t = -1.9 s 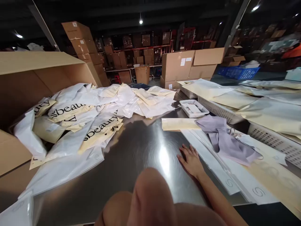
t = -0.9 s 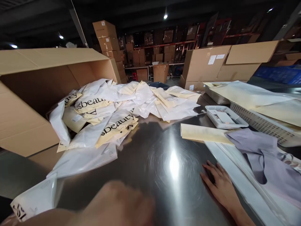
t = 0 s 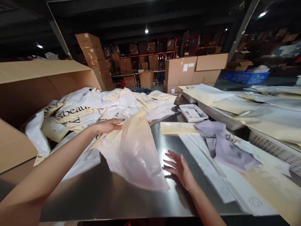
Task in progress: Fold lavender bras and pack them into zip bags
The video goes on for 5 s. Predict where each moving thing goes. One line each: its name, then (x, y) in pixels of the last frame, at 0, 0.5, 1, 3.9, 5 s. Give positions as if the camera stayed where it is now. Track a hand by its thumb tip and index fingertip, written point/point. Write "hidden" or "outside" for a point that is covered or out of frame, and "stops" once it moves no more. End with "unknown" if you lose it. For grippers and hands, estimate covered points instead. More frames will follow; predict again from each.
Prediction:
cream and white frosted zip bag: (132, 151) (129, 162) (128, 164) (130, 152) (130, 152)
lavender bra with hang tags: hidden hidden hidden (160, 176) (135, 174)
left hand: (125, 128)/(126, 129) (150, 178)/(142, 189) (137, 181)/(135, 196) (138, 209)/(143, 199) (106, 168)/(105, 165)
right hand: (179, 154)/(168, 153) (158, 188)/(160, 197) unknown

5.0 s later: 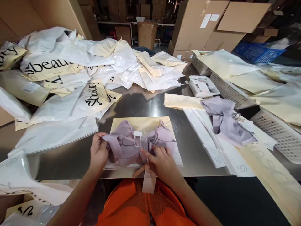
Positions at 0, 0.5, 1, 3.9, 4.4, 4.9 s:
cream and white frosted zip bag: (142, 129) (142, 129) (142, 129) (142, 129) (142, 129) (138, 147)
lavender bra with hang tags: (139, 144) (138, 147) (143, 149) (139, 153) (139, 154) (198, 133)
left hand: (107, 140)/(106, 137) (67, 140)/(68, 145) (77, 155)/(62, 157) unknown
right hand: (150, 158)/(143, 148) (230, 153)/(217, 151) (204, 154)/(221, 152) (161, 143)/(163, 119) (130, 149)/(135, 147) (186, 110)/(180, 119)

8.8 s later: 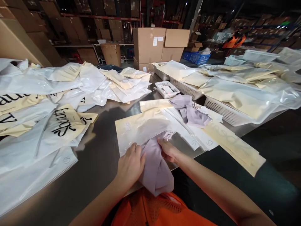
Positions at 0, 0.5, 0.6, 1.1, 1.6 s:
cream and white frosted zip bag: (141, 131) (143, 131) (146, 132) (132, 134) (131, 137)
lavender bra with hang tags: (155, 164) (156, 158) hidden hidden hidden
left hand: (141, 154)/(139, 154) (137, 153)/(138, 155) (147, 158)/(149, 159) (128, 149)/(131, 154) (129, 158)/(131, 165)
right hand: (156, 138)/(155, 142) (162, 133)/(158, 132) unknown

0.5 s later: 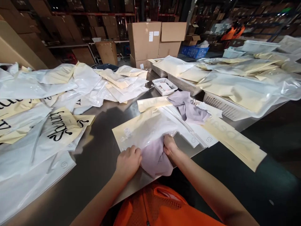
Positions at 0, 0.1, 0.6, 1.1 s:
cream and white frosted zip bag: (141, 131) (144, 132) (129, 135) (128, 138)
left hand: (136, 153)/(136, 156) (145, 158)/(147, 159) (125, 150)/(129, 156) (127, 159)/(129, 167)

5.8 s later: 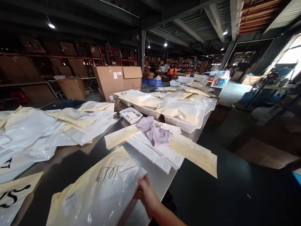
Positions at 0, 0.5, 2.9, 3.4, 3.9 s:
cream and white zip bag with handwritten number: (96, 191) (104, 198) hidden hidden hidden
lavender bra in clear plastic bag: hidden hidden (111, 193) (97, 222) outside
right hand: (137, 176)/(137, 170) (134, 180)/(135, 168) (117, 194)/(110, 192) (105, 161)/(116, 164) (113, 195)/(120, 203)

